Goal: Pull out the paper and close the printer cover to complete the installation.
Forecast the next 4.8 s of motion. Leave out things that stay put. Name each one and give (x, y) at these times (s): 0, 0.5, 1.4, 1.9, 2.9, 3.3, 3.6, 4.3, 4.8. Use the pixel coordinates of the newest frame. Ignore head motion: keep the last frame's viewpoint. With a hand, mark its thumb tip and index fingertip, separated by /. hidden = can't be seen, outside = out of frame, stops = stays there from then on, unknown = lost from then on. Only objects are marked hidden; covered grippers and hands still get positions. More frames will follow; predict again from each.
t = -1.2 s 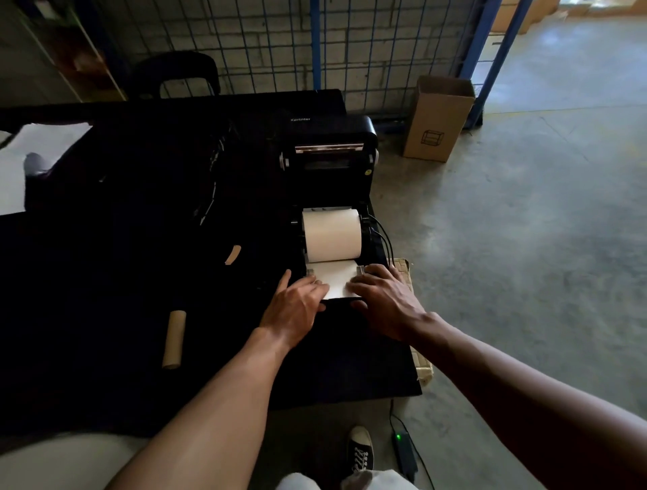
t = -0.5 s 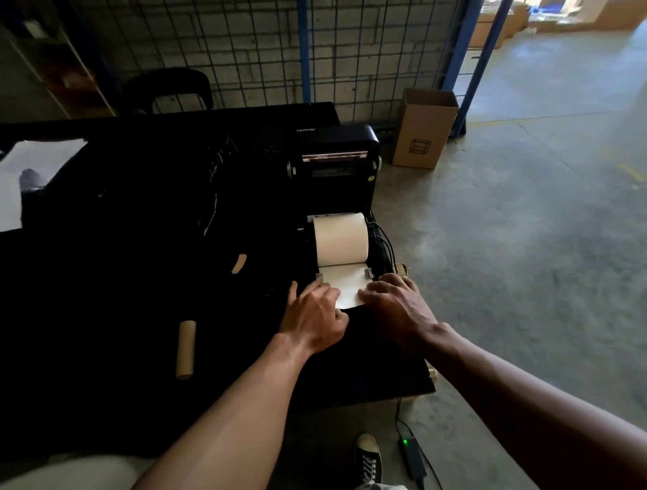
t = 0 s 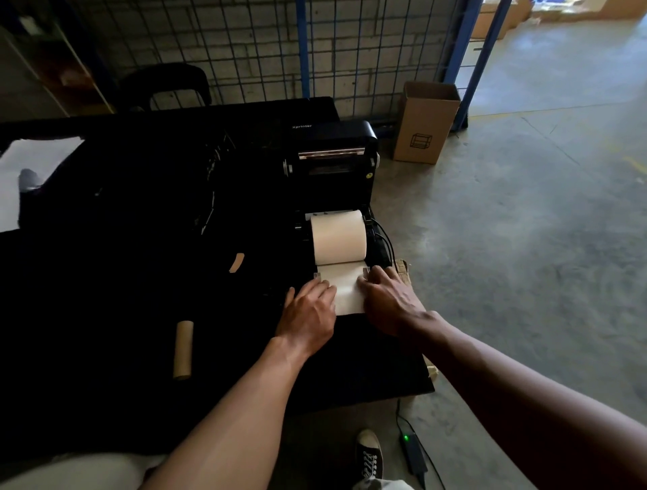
white label paper roll: (341, 269) (340, 267) (341, 272) (342, 279) (344, 281) (344, 283) (345, 282) (347, 301) (347, 301)
left hand: (331, 301)/(333, 279) (321, 301)/(334, 279) (333, 327)/(340, 304) (335, 311)/(338, 315) (330, 304)/(326, 312) (327, 300)/(328, 298) (332, 274)/(330, 275) (302, 118)/(290, 150) (303, 139)/(290, 157)
right hand: (366, 305)/(361, 275) (369, 310)/(362, 280) (371, 326)/(365, 312) (382, 306)/(370, 301) (381, 302)/(376, 302) (379, 293)/(376, 290) (368, 271)/(372, 256) (360, 110)/(379, 133) (354, 136)/(372, 157)

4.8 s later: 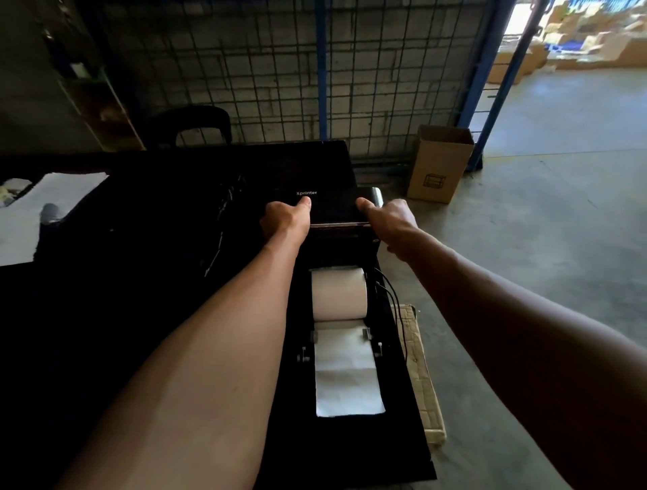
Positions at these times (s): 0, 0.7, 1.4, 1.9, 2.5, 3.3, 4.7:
black printer cover: (337, 222) (342, 276) (342, 297) (342, 307) stops
left hand: (306, 198)/(294, 213) (309, 289)/(292, 291) (312, 321)/(298, 321) (307, 339)/(296, 342) (304, 345)/(292, 349) stops
right hand: (358, 197)/(376, 216) (367, 296)/(391, 275) (366, 332)/(381, 313) (380, 350)/(376, 339) (386, 350)/(390, 326) stops

